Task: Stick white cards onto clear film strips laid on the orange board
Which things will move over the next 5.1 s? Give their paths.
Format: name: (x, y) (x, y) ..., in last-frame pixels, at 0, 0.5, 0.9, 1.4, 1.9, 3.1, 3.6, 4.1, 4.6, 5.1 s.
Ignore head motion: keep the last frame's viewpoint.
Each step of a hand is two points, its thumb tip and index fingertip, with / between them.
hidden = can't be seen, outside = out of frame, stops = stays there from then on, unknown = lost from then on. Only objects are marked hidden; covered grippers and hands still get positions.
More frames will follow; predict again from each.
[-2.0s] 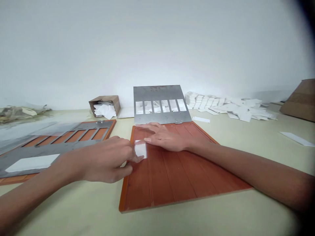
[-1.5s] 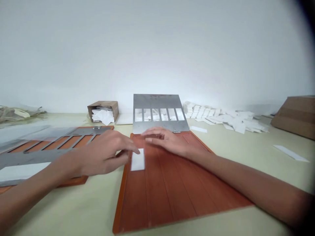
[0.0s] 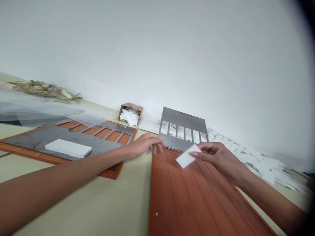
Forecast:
small white card: (188, 156) (293, 173) (256, 156) (181, 157) (185, 149) (286, 193) (287, 181) (246, 163) (200, 176) (199, 179)
right hand: (193, 153)/(191, 154) (303, 180)/(310, 184) (264, 167)/(266, 169) (186, 163)/(192, 166) (186, 164)/(186, 164) (288, 201)/(294, 205) (289, 190)/(291, 192) (258, 171)/(261, 178) (208, 180)/(211, 188) (207, 184)/(211, 192)

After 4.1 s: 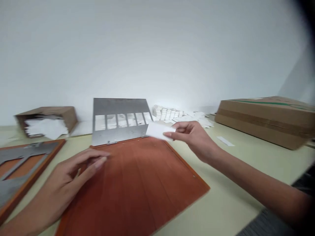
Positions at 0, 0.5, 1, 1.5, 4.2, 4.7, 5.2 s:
small white card: (160, 131) (119, 167) (118, 172) (119, 176) (131, 158) (204, 123) (166, 139)
right hand: (165, 136)/(172, 138) (124, 169)/(134, 172) (122, 175)/(133, 176) (122, 181)/(136, 182) (132, 158)/(138, 160) (203, 127)/(205, 128) (164, 141)/(169, 144)

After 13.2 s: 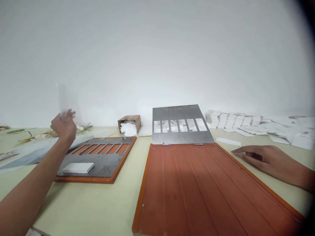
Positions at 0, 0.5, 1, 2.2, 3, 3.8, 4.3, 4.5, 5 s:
clear plastic film sheet: (68, 102) (198, 188) (207, 183) outside (175, 146) (165, 145) (172, 159) stops
left hand: (79, 111)/(76, 111) (171, 184)/(191, 161) (157, 147)/(166, 149) (175, 185)/(184, 177) (180, 169)/(176, 167) (185, 182)/(196, 183) (184, 187)/(195, 191) (185, 188)/(200, 194) (183, 183)/(199, 191)
right hand: (238, 155)/(233, 154) (192, 160)/(185, 152) (208, 153)/(204, 149) (228, 165)/(218, 155) (189, 192)/(187, 168) (204, 193)/(195, 175) (203, 189)/(190, 178) (205, 191)/(190, 179) (202, 191)/(186, 176)

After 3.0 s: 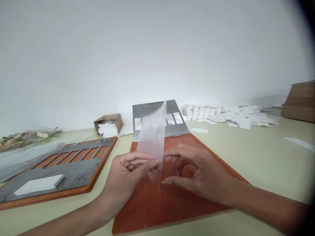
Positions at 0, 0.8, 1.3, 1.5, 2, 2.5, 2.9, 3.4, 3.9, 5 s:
clear plastic film sheet: (152, 141) (141, 142) (149, 154) (150, 154) (150, 153) (149, 154) (151, 153) (152, 153) (153, 154) (161, 150)
left hand: (156, 162)/(153, 161) (161, 173)/(169, 172) (161, 177)/(169, 179) (162, 178)/(174, 181) (160, 174)/(173, 178) (160, 173)/(169, 182) (160, 174)/(167, 181) (159, 174)/(167, 182) (159, 171)/(164, 180) (134, 142)/(131, 153)
right hand: (164, 181)/(163, 160) (176, 179)/(167, 165) (176, 176)/(166, 168) (177, 177)/(166, 169) (176, 178)/(163, 167) (172, 176)/(163, 169) (172, 175)/(168, 176) (171, 178)/(168, 178) (171, 178)/(165, 175) (175, 148)/(177, 145)

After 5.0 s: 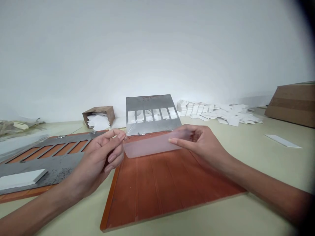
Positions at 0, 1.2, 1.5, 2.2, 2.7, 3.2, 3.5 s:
clear plastic film sheet: (155, 143) (149, 143) (143, 148) (146, 161) (149, 154) (148, 151) (148, 151)
left hand: (127, 134)/(123, 146) (118, 126)/(120, 122) (112, 127)/(114, 118) (123, 141)/(117, 144) (151, 165)/(152, 174) (153, 172)/(161, 179) (154, 173)/(159, 188)
right hand: (170, 142)/(171, 138) (164, 154)/(170, 127) (157, 171)/(155, 138) (166, 163)/(163, 156) (160, 178)/(158, 160) (169, 174)/(157, 165) (171, 177)/(158, 170)

